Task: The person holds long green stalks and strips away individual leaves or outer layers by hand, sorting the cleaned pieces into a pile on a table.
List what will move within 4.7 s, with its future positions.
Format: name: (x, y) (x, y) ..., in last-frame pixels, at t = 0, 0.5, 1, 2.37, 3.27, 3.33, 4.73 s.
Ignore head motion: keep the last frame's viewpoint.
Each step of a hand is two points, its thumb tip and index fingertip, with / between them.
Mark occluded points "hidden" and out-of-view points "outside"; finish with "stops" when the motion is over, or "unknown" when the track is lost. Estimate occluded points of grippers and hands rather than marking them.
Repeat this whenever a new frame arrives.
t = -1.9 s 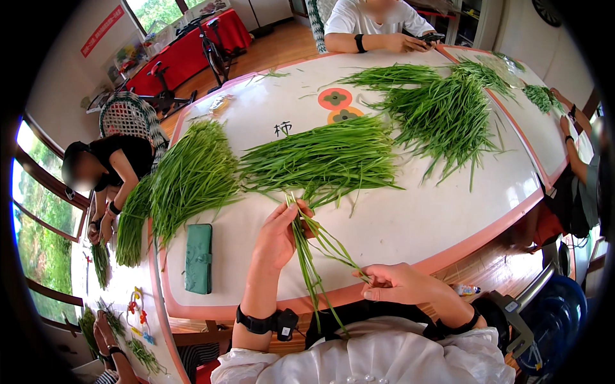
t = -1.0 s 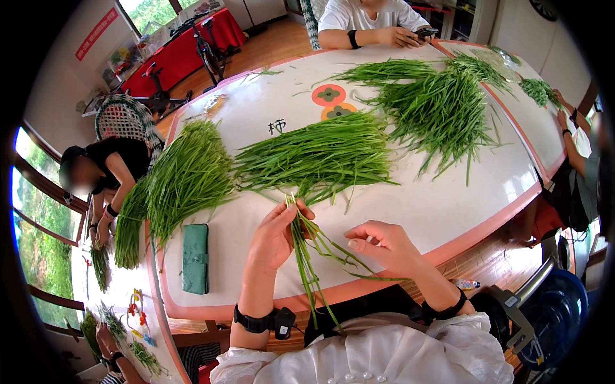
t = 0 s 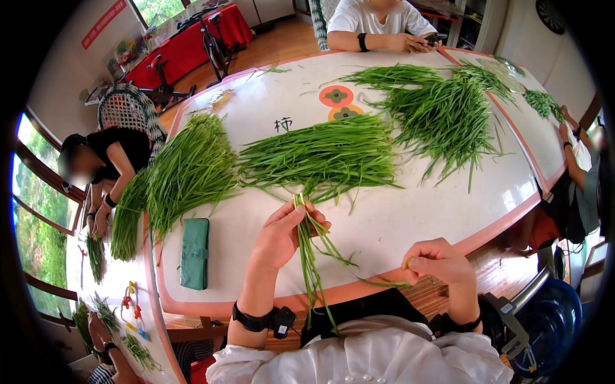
small bunch of green chives: (307, 252) (303, 249) (305, 249) (307, 250) (306, 249) (306, 250) (327, 282)
single green chive stalk: hidden hidden hidden (373, 184) (378, 203) (380, 207) hidden
left hand: (300, 206)/(312, 207) (289, 200)/(302, 200) (295, 203)/(308, 201) (299, 204)/(311, 202) (299, 205)/(308, 206) (298, 206)/(309, 207) (351, 252)/(356, 260)
right hand: (412, 261)/(405, 268) (408, 276)/(405, 267) (393, 320)/(383, 317) (402, 177)/(396, 177) (421, 220)/(416, 215) (424, 221)/(417, 214) (370, 245)/(369, 223)

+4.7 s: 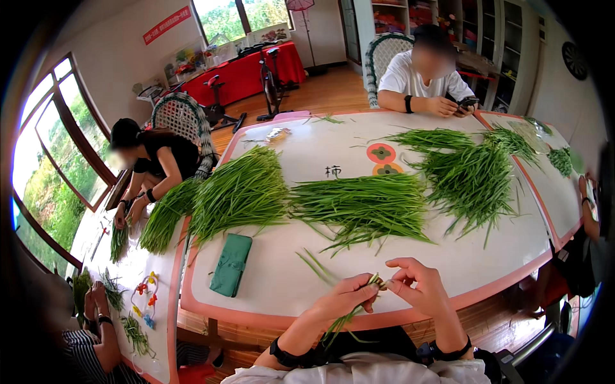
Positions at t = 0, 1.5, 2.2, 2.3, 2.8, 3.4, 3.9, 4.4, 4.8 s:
small bunch of green chives: (350, 309) (352, 311) (319, 293) (309, 295) (299, 294) (319, 301) (322, 309) (329, 316) (333, 318)
left hand: (375, 286)/(378, 294) (376, 276)/(378, 275) (302, 251)/(315, 258) (285, 250)/(297, 255) (266, 245)/(279, 244) (295, 256)/(308, 255) (300, 268)/(312, 268) (309, 275)/(321, 277) (312, 278)/(326, 279)
right hand: (393, 281)/(394, 264) (398, 286)/(399, 262) (375, 279)/(374, 270) (371, 285)/(371, 276) (357, 303)/(354, 297) (330, 310)/(328, 301) (337, 318)/(332, 313) (341, 325)/(337, 315) (341, 328)/(345, 313)

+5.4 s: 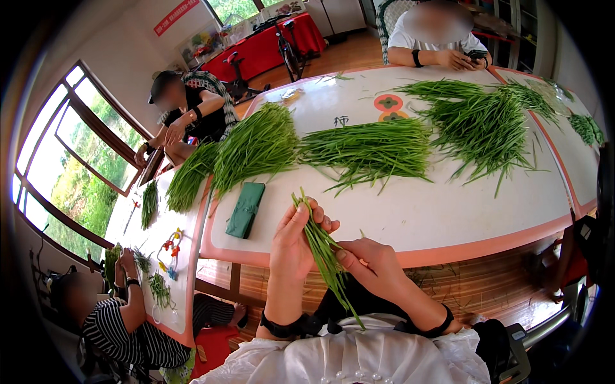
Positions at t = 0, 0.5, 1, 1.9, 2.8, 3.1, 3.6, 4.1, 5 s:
small bunch of green chives: (324, 252) (322, 257) (320, 254) (334, 260) (262, 262) (221, 257) (194, 171) (242, 152) hidden
left hand: (301, 206)/(313, 205) (301, 208)/(310, 213) (296, 204)/(307, 205) (313, 207)/(321, 209) (236, 219)/(249, 211) (197, 221)/(207, 211) (200, 151)/(199, 142) (271, 127)/(269, 120) (292, 145)/(286, 128)
right hand: (344, 256)/(339, 247) (349, 261)/(349, 259) (342, 269)/(337, 262) (377, 247)/(370, 247) (428, 277)/(432, 267) (403, 298)/(404, 301) (393, 295)/(392, 294) (400, 229)/(396, 231) (400, 226)/(396, 229)

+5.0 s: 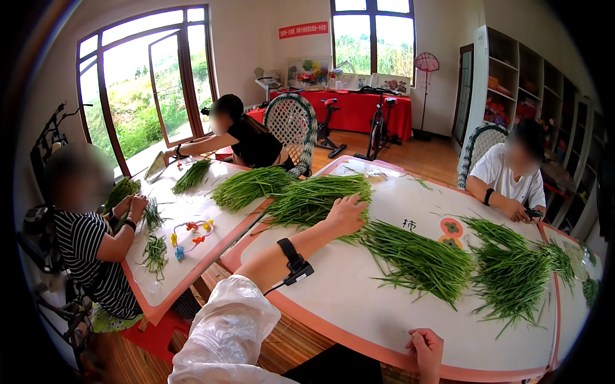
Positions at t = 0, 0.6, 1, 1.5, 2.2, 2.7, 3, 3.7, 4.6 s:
left hand: (364, 223)/(366, 205) (370, 272)/(374, 265) (339, 198)/(344, 196) (331, 164)/(329, 159) (365, 219)/(373, 205) (377, 364)/(385, 356) outside outside (418, 302)/(422, 307)
right hand: (417, 334)/(411, 335) (416, 331)/(410, 330) (415, 332)/(410, 333) (410, 333)/(405, 334) (411, 333)/(406, 334) (412, 331)/(407, 330) (415, 327)/(409, 327) (410, 332)/(406, 331) (452, 309)/(454, 308)

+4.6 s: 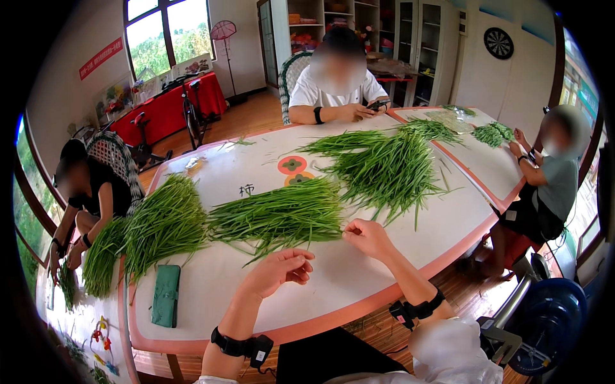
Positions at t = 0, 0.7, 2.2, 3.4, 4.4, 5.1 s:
few green chive stalks: (322, 233) (311, 260) (284, 266) (274, 258) (272, 257) (265, 255)
left hand: (302, 257)/(311, 258) (301, 249)/(314, 253) (288, 242)/(304, 248) (266, 233)/(280, 234) (268, 232)/(282, 234) (258, 229)/(271, 230)
right hand: (346, 236)/(348, 233) (337, 281)/(333, 281) (312, 242)/(293, 248) (381, 314)/(378, 319) (332, 230)/(331, 225) (354, 252)/(351, 243)

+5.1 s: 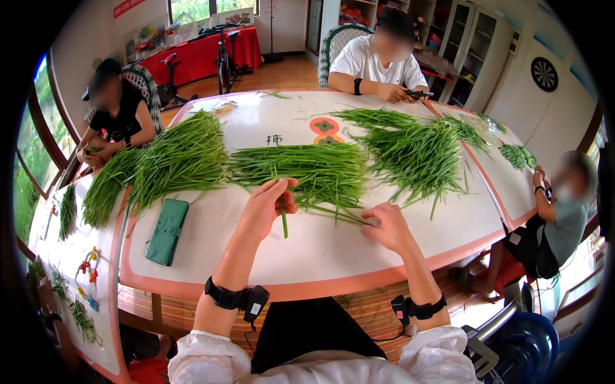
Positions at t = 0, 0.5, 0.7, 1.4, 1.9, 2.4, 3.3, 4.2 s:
few green chive stalks: (283, 207) (296, 210) (299, 232) (299, 226) (297, 224) (286, 208) (284, 210) (282, 212)
single green chive stalk: (341, 215) (330, 229) (321, 234) (326, 209) hidden hidden hidden hidden
left hand: (282, 180)/(295, 184) (300, 189)/(313, 193) (318, 214)/(326, 215) (314, 212)/(319, 217) (310, 204)/(316, 212) (277, 174)/(288, 175) (272, 173)/(284, 173) (270, 172)/(283, 170)
right hand: (369, 226)/(368, 216) (358, 234)/(354, 232) (343, 236)/(338, 233) (347, 202)/(339, 199) (322, 200)/(319, 191) (292, 223)/(283, 222) (343, 255)/(339, 254) (302, 239)/(303, 234)

